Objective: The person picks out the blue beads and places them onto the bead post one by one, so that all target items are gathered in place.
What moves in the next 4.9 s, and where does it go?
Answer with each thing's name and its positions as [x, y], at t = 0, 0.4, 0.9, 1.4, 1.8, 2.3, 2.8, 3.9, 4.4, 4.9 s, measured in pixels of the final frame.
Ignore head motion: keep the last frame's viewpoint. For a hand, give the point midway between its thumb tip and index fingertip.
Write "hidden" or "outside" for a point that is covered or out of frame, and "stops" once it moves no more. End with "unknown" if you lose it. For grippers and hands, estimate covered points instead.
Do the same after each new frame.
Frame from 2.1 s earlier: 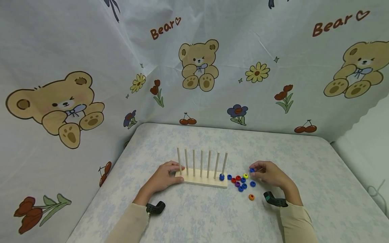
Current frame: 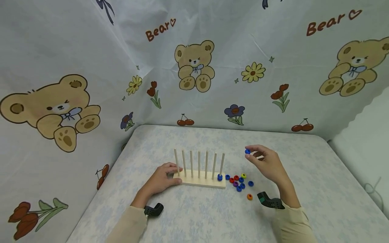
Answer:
blue bead: [247, 151] [243, 152] [240, 151] [236, 147] [233, 146] [231, 144] [229, 145] [225, 149] [225, 151] [224, 152]
right hand: [248, 152] [244, 153] [241, 152] [238, 148] [234, 147] [232, 146] [230, 147] [225, 151] [225, 153] [225, 155]

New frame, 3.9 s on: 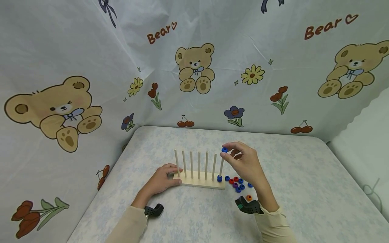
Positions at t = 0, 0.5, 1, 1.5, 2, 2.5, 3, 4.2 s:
blue bead: [225, 150] [224, 151] [224, 153] [224, 154] [224, 154] [220, 175] stops
right hand: [225, 151] [224, 153] [224, 155] [224, 156] [223, 156] [224, 156] [226, 155] [240, 155]

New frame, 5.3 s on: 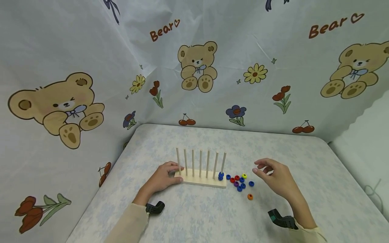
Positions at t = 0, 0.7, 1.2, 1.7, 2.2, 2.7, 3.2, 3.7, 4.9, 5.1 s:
right hand: [257, 168] [257, 176] [255, 180] [253, 182] stops

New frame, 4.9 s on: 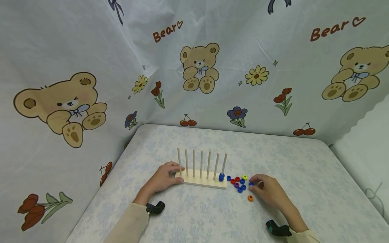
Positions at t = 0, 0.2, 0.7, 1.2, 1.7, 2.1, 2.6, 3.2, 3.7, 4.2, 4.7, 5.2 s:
blue bead: [251, 184] [251, 184] [250, 180] [247, 176] [248, 169] [247, 165] [245, 163] [238, 157] [234, 153] [238, 150] stops
right hand: [252, 186] [252, 185] [251, 182] [249, 178] [249, 171] [248, 167] [246, 164] [239, 159] [236, 154] [240, 151] [239, 150] [238, 149]

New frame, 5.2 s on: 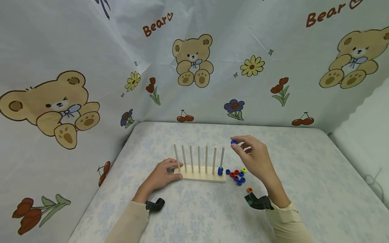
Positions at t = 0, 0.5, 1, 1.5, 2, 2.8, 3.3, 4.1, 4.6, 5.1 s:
blue bead: [234, 142] [229, 143] [225, 145] [223, 146] [223, 146] [223, 148] [223, 149] [220, 167] stops
right hand: [234, 143] [230, 144] [225, 146] [224, 147] [224, 147] [223, 148] [223, 149] [223, 150] [225, 148] [233, 143]

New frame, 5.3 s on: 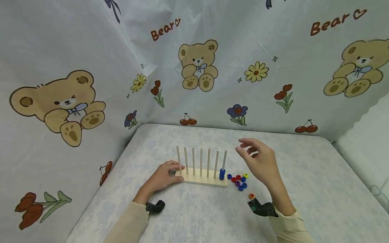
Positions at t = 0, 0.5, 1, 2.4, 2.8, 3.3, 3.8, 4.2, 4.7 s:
right hand: [242, 145] [249, 146] [251, 149] [235, 170] [233, 175] [231, 177] stops

